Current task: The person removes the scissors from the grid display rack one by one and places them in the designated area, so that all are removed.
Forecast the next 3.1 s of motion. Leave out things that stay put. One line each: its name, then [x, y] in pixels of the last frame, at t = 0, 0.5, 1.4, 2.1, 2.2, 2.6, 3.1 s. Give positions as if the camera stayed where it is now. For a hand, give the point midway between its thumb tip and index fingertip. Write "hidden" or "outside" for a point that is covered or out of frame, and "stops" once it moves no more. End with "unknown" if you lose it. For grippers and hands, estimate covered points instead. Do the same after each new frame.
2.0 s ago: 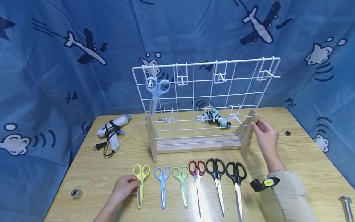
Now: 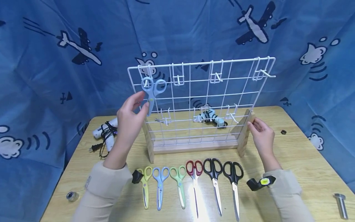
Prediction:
light blue scissors with blade cover: [152, 96] [153, 97] [149, 98] [119, 134] [116, 141] [115, 171] [118, 185]
left hand: [148, 99] [153, 98] [150, 103] [121, 135] [119, 141] [117, 166] [120, 178]

